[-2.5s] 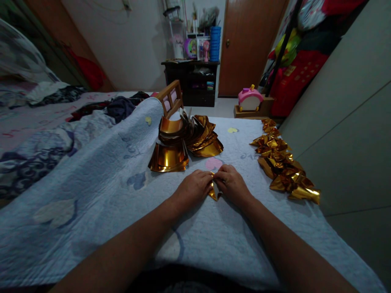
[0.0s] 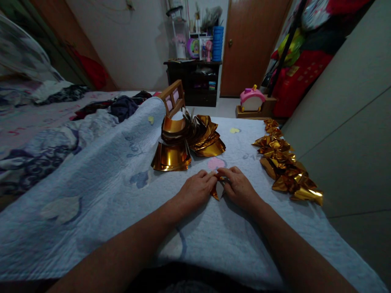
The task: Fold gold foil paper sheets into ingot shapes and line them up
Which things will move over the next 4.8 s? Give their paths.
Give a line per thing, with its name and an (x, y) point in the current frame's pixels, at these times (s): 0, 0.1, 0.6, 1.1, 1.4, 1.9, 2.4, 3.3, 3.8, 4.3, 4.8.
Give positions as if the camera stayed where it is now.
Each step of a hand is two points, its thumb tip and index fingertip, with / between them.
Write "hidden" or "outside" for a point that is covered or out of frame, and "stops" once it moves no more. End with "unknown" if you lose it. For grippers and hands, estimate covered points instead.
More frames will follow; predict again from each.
gold foil paper sheet: (218, 187) (218, 187) (218, 187) (219, 186) (219, 186) (218, 182) (219, 170) (216, 170) (213, 176) (214, 167) (216, 172)
left hand: (213, 186)/(219, 180) (213, 187)/(219, 180) (213, 186)/(217, 182) (213, 186)/(218, 181) (215, 184)/(220, 184) (212, 183)/(214, 175) (218, 174)/(209, 161) (212, 172)/(210, 164) (212, 169)/(207, 168) (211, 172)/(207, 165) (207, 172)/(211, 171)
right hand: (228, 183)/(215, 174) (227, 183)/(215, 178) (233, 182)/(222, 180) (237, 187)/(226, 181) (225, 187)/(225, 190) (225, 183)/(227, 186) (222, 177)/(231, 174) (230, 175)/(234, 172) (225, 177)/(221, 182) (229, 173)/(225, 176) (227, 177)/(223, 180)

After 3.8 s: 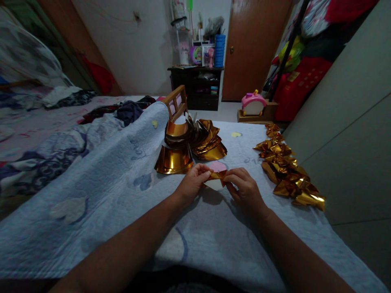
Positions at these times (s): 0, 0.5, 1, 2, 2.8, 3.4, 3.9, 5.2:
gold foil paper sheet: (215, 179) (216, 171) (218, 176) (219, 181) stops
left hand: (213, 172)/(209, 171) (212, 175)/(209, 168) (209, 175)/(213, 174) (214, 188)/(214, 188) (213, 187)/(214, 189) (214, 187)/(214, 189) (212, 186)/(215, 187) (212, 182)/(210, 185)
right hand: (226, 180)/(222, 185) (231, 177)/(227, 179) (228, 180)/(225, 183) (228, 184)/(221, 182) (231, 186)/(226, 185) (230, 187)/(223, 183) (229, 184)/(229, 179) (226, 183)/(224, 182)

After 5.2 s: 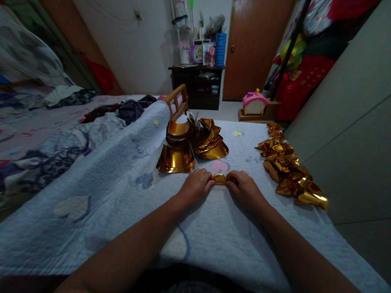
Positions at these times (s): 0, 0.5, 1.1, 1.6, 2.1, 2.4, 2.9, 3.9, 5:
gold foil paper sheet: (219, 179) (219, 179) (221, 179) (223, 180) (226, 179) (228, 180) (226, 177) (222, 176) (224, 182)
left hand: (214, 181)/(212, 184) (215, 181)/(209, 184) (215, 183)/(212, 184) (219, 181)/(218, 187) (222, 182)/(217, 191) (222, 185)/(215, 191) (221, 182)/(214, 189) (216, 176)/(212, 184) (222, 179)/(221, 172)
right hand: (228, 182)/(226, 181) (229, 180)/(228, 180) (229, 180)/(225, 178) (228, 179)/(227, 183) (221, 184)/(221, 186) (222, 186)/(223, 188) (229, 183)/(235, 186) (227, 183)/(227, 180) (225, 180)/(225, 185)

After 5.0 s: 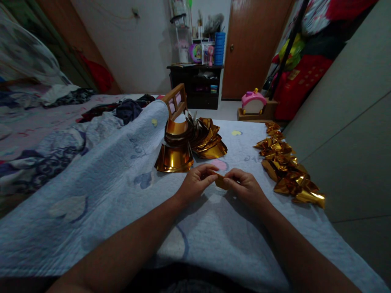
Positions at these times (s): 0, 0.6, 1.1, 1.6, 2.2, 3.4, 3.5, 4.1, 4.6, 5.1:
left hand: (220, 178)/(219, 171) (219, 177)/(217, 178) (221, 180)/(219, 182) (215, 172)/(213, 175) (212, 168)/(209, 171) (218, 180)/(218, 171) (217, 179)/(217, 171) (216, 175)/(214, 173) stops
right hand: (223, 179)/(224, 184) (222, 181)/(223, 183) (220, 182)/(219, 187) (227, 179)/(227, 185) (234, 172)/(239, 181) (229, 186)/(225, 174) (229, 186)/(227, 175) (230, 188)/(227, 181) (230, 190)/(228, 186) (228, 185)/(226, 182)

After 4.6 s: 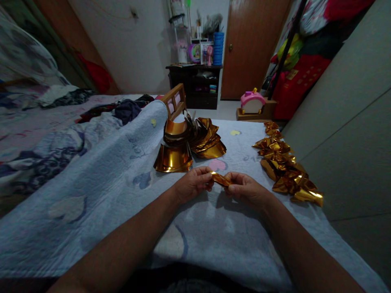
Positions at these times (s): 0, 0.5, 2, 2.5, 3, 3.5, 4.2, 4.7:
right hand: (229, 190)/(226, 186) (226, 184)/(224, 182) (225, 180)/(227, 179) (227, 178)/(228, 177) (229, 181)/(229, 174) (229, 179)/(226, 175) (230, 179)/(228, 178) (229, 179)/(230, 179)

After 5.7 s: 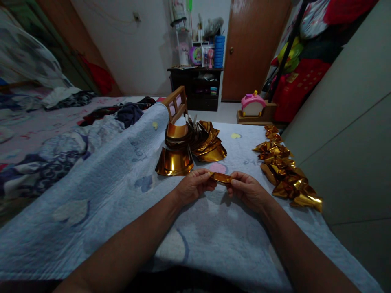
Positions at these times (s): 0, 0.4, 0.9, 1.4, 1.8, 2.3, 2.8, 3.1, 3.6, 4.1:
left hand: (213, 175)/(213, 177) (212, 173)/(213, 177) (214, 175)/(214, 176) (215, 177)/(214, 177) (215, 177)/(215, 177) (213, 177)/(213, 179) (213, 176)/(212, 174) (216, 181)/(216, 178) (216, 183)/(220, 183) (216, 184)/(218, 178)
right hand: (230, 182)/(231, 181) (230, 182)/(230, 182) (230, 182)/(231, 182) (230, 184)/(231, 182) (231, 185)/(232, 183) (232, 185)/(231, 183) (230, 185)/(232, 181) (231, 181)/(231, 173) (232, 175)/(235, 178) (229, 177)/(233, 180)

